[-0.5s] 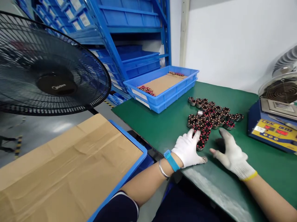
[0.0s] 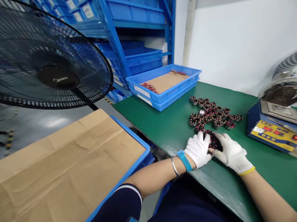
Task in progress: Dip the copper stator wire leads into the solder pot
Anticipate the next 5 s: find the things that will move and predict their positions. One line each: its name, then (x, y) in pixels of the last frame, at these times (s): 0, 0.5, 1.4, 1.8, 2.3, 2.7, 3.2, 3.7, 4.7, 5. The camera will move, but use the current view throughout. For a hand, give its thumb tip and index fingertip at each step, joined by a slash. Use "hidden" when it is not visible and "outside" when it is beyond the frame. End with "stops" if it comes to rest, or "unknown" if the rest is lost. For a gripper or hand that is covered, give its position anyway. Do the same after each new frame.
flat metal scraper: (280, 123) (280, 123) (280, 123) (280, 123) (280, 123) (280, 123) (280, 123) (279, 128) outside outside
red copper-wound stator: hidden (253, 158) (262, 159) stops
bunch of copper-wound stators: hidden hidden hidden (211, 108) (213, 107) (234, 138) (237, 146) (240, 147) (242, 145) (242, 145)
left hand: (213, 153)/(208, 135) (242, 160)/(235, 136) (210, 121)/(210, 115) (205, 115)/(212, 113) (211, 110)/(213, 109) (240, 138)/(240, 140) (248, 156)/(239, 140) (257, 145)/(241, 132) (251, 132)/(248, 133) (252, 133)/(248, 133)
right hand: (209, 146)/(213, 133) (247, 161)/(253, 148) (261, 158)/(258, 150) (261, 157)/(255, 151) (259, 159)/(254, 153) (261, 161)/(255, 155) (280, 155)/(289, 146) (285, 135)/(281, 130) outside outside

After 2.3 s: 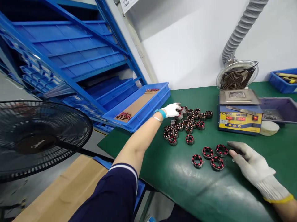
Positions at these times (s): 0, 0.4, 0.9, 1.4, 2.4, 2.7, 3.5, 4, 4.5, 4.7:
flat metal scraper: (240, 110) (240, 110) (240, 110) (242, 110) (255, 87) (254, 92) (245, 92) (246, 93) (243, 93) (246, 95)
bunch of copper-wound stators: (182, 112) (207, 135) (208, 144) (212, 144) (214, 141) stops
left hand: (179, 116)/(183, 113) (209, 135)/(211, 136) (214, 153)/(206, 138) (220, 139)/(210, 128) (207, 129)/(212, 128) (207, 129)/(212, 127) (209, 130)/(213, 128) stops
right hand: (229, 151)/(229, 144) (231, 153)/(229, 147) (242, 142)/(248, 129) (246, 117)/(244, 112) (261, 85)/(259, 84) (264, 88)/(260, 88) (247, 92)/(250, 91) (253, 94)/(255, 94) (249, 92)/(251, 92) (253, 94)/(254, 94)

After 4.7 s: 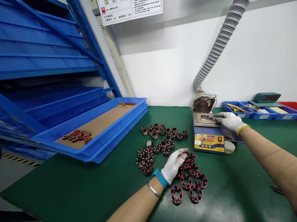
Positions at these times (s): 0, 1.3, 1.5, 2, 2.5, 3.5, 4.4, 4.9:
flat metal scraper: (211, 118) (216, 118) (216, 109) (203, 116) (208, 116) (217, 117) (215, 121) (214, 121)
right hand: (215, 118)/(215, 118) (222, 120)/(220, 117) (215, 112)/(216, 112) (201, 112)/(206, 110) (208, 112)/(213, 110) (220, 114)/(225, 113) (217, 121)/(220, 121) unknown

